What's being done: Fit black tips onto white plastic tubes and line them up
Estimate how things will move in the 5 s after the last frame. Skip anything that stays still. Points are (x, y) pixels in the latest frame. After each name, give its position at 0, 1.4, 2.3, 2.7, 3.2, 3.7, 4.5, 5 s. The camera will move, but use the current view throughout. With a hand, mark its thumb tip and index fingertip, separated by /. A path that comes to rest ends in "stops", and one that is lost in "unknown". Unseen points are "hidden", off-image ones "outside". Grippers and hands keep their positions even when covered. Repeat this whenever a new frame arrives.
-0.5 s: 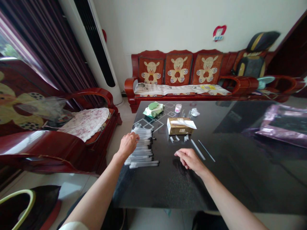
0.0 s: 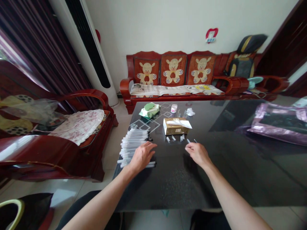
white plastic tube: (193, 148) (182, 152) (174, 153) (162, 157) (158, 153) (154, 150) (155, 150) (159, 153)
thin dark pen refill: (202, 149) (202, 149) (202, 149) (202, 149) (200, 148) (176, 155) (173, 161) (171, 162)
left hand: (153, 151)/(157, 146) (167, 173)/(169, 173) (168, 166)/(170, 164) (164, 152)/(164, 157) (159, 147)/(160, 152) (154, 145)/(156, 147) (155, 146)/(157, 148) (160, 149)/(161, 152)
right hand: (187, 148)/(185, 151) (185, 155)/(187, 157) (177, 157)/(179, 159) (177, 155)/(179, 159) (204, 153)/(204, 154) (183, 162)/(184, 163) (181, 167)/(182, 167) (178, 166)/(178, 167)

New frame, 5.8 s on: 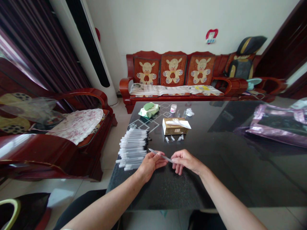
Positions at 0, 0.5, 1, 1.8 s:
left hand: (162, 153)/(164, 155) (156, 148)/(158, 148) stops
right hand: (172, 160)/(172, 162) (174, 159)/(175, 161) (176, 152)/(174, 157) (176, 155)/(174, 157)

